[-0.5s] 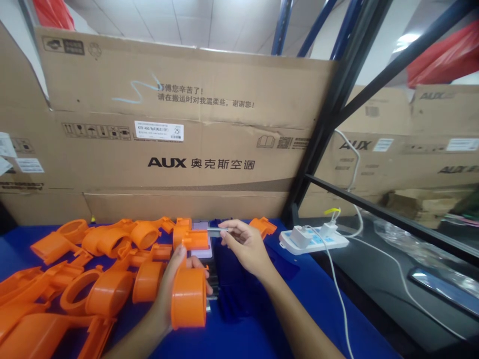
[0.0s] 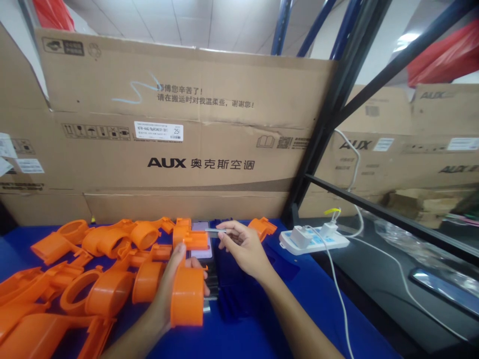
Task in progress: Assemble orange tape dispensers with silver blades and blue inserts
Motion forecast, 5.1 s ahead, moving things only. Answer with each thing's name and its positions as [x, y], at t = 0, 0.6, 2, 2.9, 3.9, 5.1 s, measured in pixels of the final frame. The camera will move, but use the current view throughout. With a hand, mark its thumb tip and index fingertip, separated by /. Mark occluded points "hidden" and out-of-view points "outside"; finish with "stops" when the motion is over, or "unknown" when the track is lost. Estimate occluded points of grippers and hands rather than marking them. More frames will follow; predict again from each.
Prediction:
orange tape dispenser body: [188, 280] [180, 274] [191, 292] hidden [186, 284] [190, 300]
silver blade: [214, 232] [201, 225] [201, 238] hidden [188, 231] [200, 238]
left hand: [186, 245]/[197, 269] [177, 241]/[189, 262] [189, 248]/[199, 278] unknown
right hand: [218, 232]/[217, 229] [224, 227]/[219, 225] [213, 241]/[209, 242] [212, 246]/[218, 242] [229, 228]/[225, 224] [224, 234]/[219, 233]

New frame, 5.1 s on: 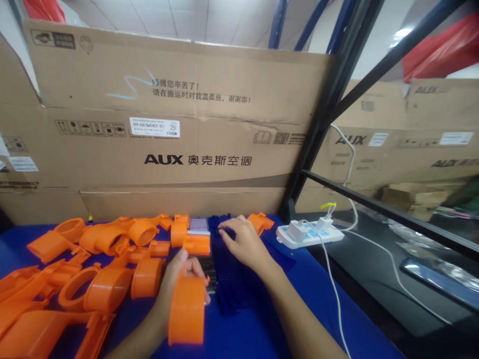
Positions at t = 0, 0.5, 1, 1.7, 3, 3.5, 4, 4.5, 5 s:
orange tape dispenser body: [189, 293] [192, 290] [194, 287] [199, 289] [188, 279] [192, 289] [193, 291] stops
black roller: hidden [204, 261] [213, 224] [200, 237] [192, 234] [185, 239] [189, 240] stops
small blue insert: hidden hidden hidden hidden hidden [214, 228] [211, 236] [209, 239] [207, 249]
right hand: [222, 229]/[218, 229] [201, 260]/[199, 258] [223, 228]/[222, 221] [209, 240]/[205, 233] [218, 232]/[219, 233] [212, 229]/[222, 224] [206, 236]/[209, 238] [212, 244]/[204, 236] [212, 252]/[209, 251]

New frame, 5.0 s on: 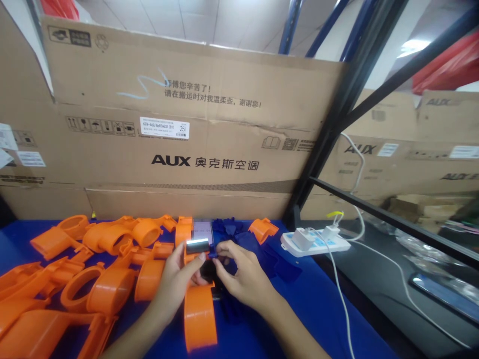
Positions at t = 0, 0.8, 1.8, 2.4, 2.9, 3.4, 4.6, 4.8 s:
orange tape dispenser body: [199, 300] [199, 301] [203, 314] [204, 317] [202, 318] hidden [212, 293] [217, 272]
small blue insert: [213, 254] [212, 254] [213, 257] [209, 261] [205, 261] hidden [191, 248] [191, 258]
blue plastic plate: hidden hidden hidden hidden hidden [251, 250] [219, 250] [231, 251]
left hand: [206, 252]/[200, 248] [205, 252]/[201, 249] [212, 260]/[200, 239] [215, 265]/[216, 248] [215, 263]/[216, 252] unknown
right hand: [218, 258]/[215, 257] [218, 258]/[219, 262] [228, 248]/[222, 238] [214, 257]/[218, 246] [213, 254]/[212, 249] [259, 238]/[261, 233] [220, 260]/[209, 232] [224, 262]/[220, 230]

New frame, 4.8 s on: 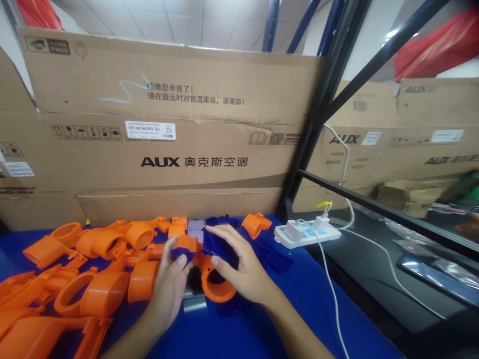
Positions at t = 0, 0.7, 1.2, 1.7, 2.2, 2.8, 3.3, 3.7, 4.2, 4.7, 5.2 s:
orange tape dispenser body: [206, 267] [205, 261] [194, 257] [197, 245] [194, 247] [207, 259] [211, 236] [214, 231] [185, 256] [122, 308] [116, 297]
orange tape dispenser body: [145, 274] [145, 274] [145, 274] [145, 274] [145, 274] [145, 274] [145, 274] [144, 276] [96, 245] [103, 255] [109, 263]
black roller: hidden hidden hidden hidden hidden [201, 213] [205, 198] [212, 200] [178, 214] [143, 254] [147, 250]
blue plastic plate: [218, 245] [216, 248] [205, 256] [206, 257] [203, 255] [209, 235] [209, 215] hidden hidden hidden hidden
left hand: [184, 250]/[181, 234] [189, 256]/[179, 236] [186, 260]/[178, 233] [192, 252]/[177, 235] [188, 250]/[177, 234] [206, 285]/[196, 231] [198, 274]/[189, 232] [138, 300]/[157, 265] [105, 266]/[86, 233] unknown
right hand: [211, 256]/[206, 226] [211, 259]/[206, 233] [206, 271]/[205, 236] [206, 264]/[204, 239] [204, 267]/[203, 235] [226, 233]/[207, 229] [221, 237]/[218, 214] [226, 228]/[220, 216] [197, 253]/[192, 236] [128, 301]/[143, 279] [124, 285]/[140, 267]

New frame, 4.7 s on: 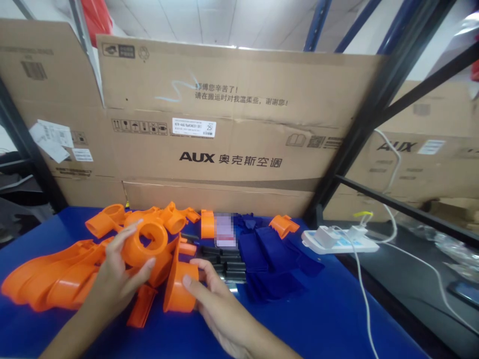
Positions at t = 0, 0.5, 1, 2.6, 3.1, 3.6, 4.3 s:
orange tape dispenser body: [180, 279] [173, 270] [174, 269] [179, 262] stops
orange tape dispenser body: [159, 234] [160, 242] [153, 242] [228, 249] [221, 253] [225, 262] [231, 274]
silver blade: [231, 288] [231, 288] [231, 288] [231, 288] [231, 291] [244, 243] [251, 228]
right hand: [185, 275]/[187, 260] [179, 261]/[183, 250] [179, 268]/[184, 249] [247, 220]/[239, 219] [237, 296]/[237, 291] [255, 243]/[254, 244] [262, 228]/[258, 222]

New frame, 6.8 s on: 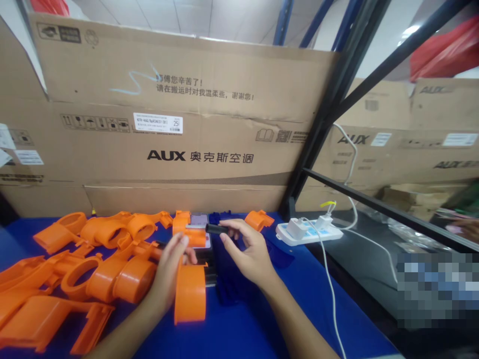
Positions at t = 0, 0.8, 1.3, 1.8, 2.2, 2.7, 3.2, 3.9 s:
orange tape dispenser body: [191, 278] [196, 293] [183, 282] [194, 289] stops
black roller: [217, 229] [204, 242] [190, 234] [194, 238] [197, 240] [192, 240] stops
small blue insert: hidden hidden hidden hidden hidden [224, 213] [210, 238] [214, 236]
left hand: [190, 238]/[192, 247] [200, 244]/[203, 251] [185, 233]/[190, 250] [194, 238]/[196, 255] [196, 240]/[198, 256] [195, 242]/[196, 256] [195, 243]/[193, 254] [198, 245]/[197, 248]
right hand: [224, 235]/[220, 225] [213, 247]/[206, 237] [229, 230]/[227, 216] [223, 221]/[227, 216] [225, 224]/[226, 218] [226, 213]/[224, 215] [211, 240]/[212, 236] [213, 233]/[217, 224]

